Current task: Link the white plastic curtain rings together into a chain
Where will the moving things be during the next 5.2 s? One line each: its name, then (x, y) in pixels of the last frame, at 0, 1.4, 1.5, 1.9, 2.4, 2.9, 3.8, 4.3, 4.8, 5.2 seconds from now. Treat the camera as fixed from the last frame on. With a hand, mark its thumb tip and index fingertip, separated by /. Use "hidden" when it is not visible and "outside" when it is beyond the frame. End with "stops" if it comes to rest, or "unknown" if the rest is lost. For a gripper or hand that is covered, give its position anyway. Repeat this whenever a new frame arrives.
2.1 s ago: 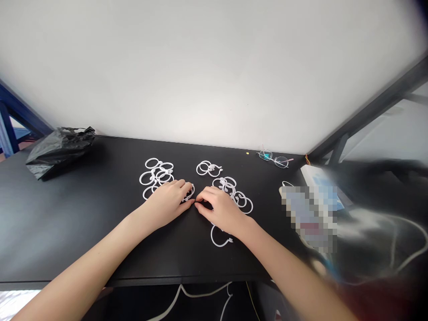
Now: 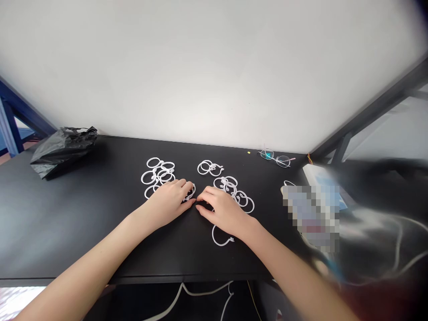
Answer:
white plastic curtain ring: hidden hidden hidden hidden hidden hidden (188, 190) (190, 193) (197, 191) (199, 190)
white plastic curtain ring: (189, 190) (189, 190) (189, 189) (189, 190) (191, 191) (194, 191) (195, 187) (197, 187) (205, 192) (210, 190)
white plastic curtain ring: hidden hidden hidden hidden hidden hidden (192, 189) (193, 190) (201, 193) (204, 190)
left hand: (192, 197)/(190, 193) (192, 198)/(190, 193) (192, 198)/(190, 193) (193, 198)/(190, 193) (193, 197)/(189, 199) (187, 196)/(192, 198) (197, 189)/(194, 186) (199, 183)/(200, 179) (192, 183)/(209, 175) (184, 177)/(211, 178)
right hand: (199, 206)/(197, 206) (199, 206)/(198, 206) (199, 206)/(198, 206) (200, 204)/(199, 204) (200, 204)/(200, 205) (200, 204)/(199, 205) (200, 203)/(200, 205) (211, 191)/(202, 187) (204, 203)/(194, 183) (196, 205)/(194, 196)

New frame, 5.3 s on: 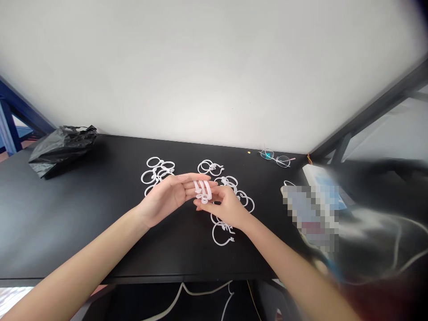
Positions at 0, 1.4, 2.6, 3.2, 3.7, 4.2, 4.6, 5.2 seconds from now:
white plastic curtain ring: (198, 189) (204, 192) (206, 192) (188, 194) (187, 188) (187, 182) hidden hidden
white plastic curtain ring: (208, 190) (208, 193) (211, 195) (198, 192) (199, 185) (200, 179) (203, 177) (196, 196)
white plastic curtain ring: (203, 191) (205, 194) (198, 207) stops
left hand: (186, 174)/(211, 179) (199, 187)/(208, 181) (205, 193)/(203, 179) (198, 190)/(203, 187) (192, 181)/(195, 183) (190, 175)/(194, 178) (165, 168)/(168, 176) (198, 189)/(193, 199)
right hand: (196, 204)/(194, 201) (197, 203)/(199, 187) (201, 197)/(198, 186) (199, 208)/(197, 184) (200, 202)/(203, 181) (207, 186)/(207, 185) (210, 184)/(209, 184) (198, 199)/(197, 195)

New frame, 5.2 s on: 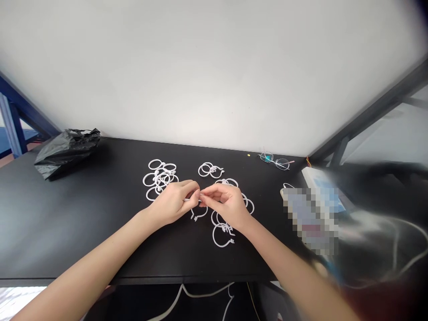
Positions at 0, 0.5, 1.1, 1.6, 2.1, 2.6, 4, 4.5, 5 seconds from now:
white plastic curtain ring: (198, 197) (175, 178) (183, 176) stops
white plastic curtain ring: (199, 210) (199, 209) (199, 188) (194, 196) (193, 200) (191, 194) hidden hidden hidden
white plastic curtain ring: (204, 171) (204, 171) (204, 171) (204, 171) (204, 171) (204, 171) (201, 174) (194, 191) (197, 202)
left hand: (199, 191)/(194, 200) (185, 178)/(177, 176) (196, 185)/(200, 174) (205, 196)/(202, 200) (203, 197)/(193, 204) (200, 193)/(190, 197) (199, 191)/(199, 195) (204, 191)/(201, 188) (194, 193)/(193, 207)
right hand: (200, 200)/(199, 196) (196, 224)/(197, 212) (201, 198)/(202, 200) (202, 195)/(200, 191) (201, 197)/(196, 199) (201, 195)/(198, 194) (210, 176)/(205, 176) (204, 193)/(204, 195) (200, 205)/(211, 215)

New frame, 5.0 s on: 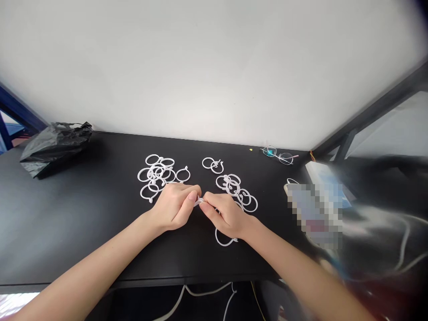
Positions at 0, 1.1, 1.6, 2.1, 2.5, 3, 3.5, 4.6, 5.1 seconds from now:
white plastic curtain ring: (199, 202) (184, 183) hidden hidden hidden hidden hidden hidden hidden
white plastic curtain ring: (217, 167) (215, 169) (217, 175) (218, 169) (203, 176) (205, 185) (198, 200) stops
left hand: (195, 192)/(195, 206) (195, 185)/(189, 184) (195, 183)/(192, 181) (198, 182)/(199, 178) (204, 184)/(198, 198) (208, 190)/(205, 179) (197, 184)/(191, 206) (199, 182)/(200, 202) (199, 185)/(190, 206)
right hand: (202, 204)/(214, 214) (219, 176)/(216, 176) (217, 182)/(220, 182) (217, 178)/(221, 180) (209, 189)/(210, 186) (215, 178)/(211, 182) (206, 191)/(213, 206) (203, 194)/(212, 208) (202, 196)/(213, 210)

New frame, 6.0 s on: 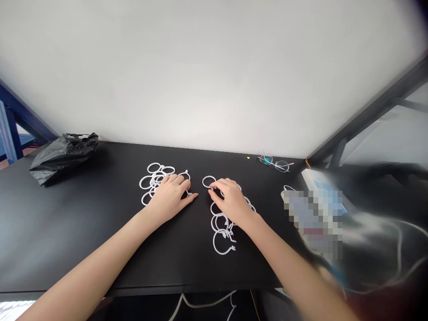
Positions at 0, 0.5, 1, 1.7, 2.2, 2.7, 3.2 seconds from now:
white plastic curtain ring: (209, 182) (209, 184) (198, 187) (197, 187) (195, 191) stops
left hand: (196, 193)/(186, 193) (199, 192)/(193, 188) (202, 190)/(201, 182) (202, 188)/(199, 187) (203, 193)/(202, 188) stops
right hand: (211, 190)/(208, 190) (215, 188)/(211, 189) (206, 193)/(205, 197) (206, 193)/(203, 195) (203, 199)/(201, 201) stops

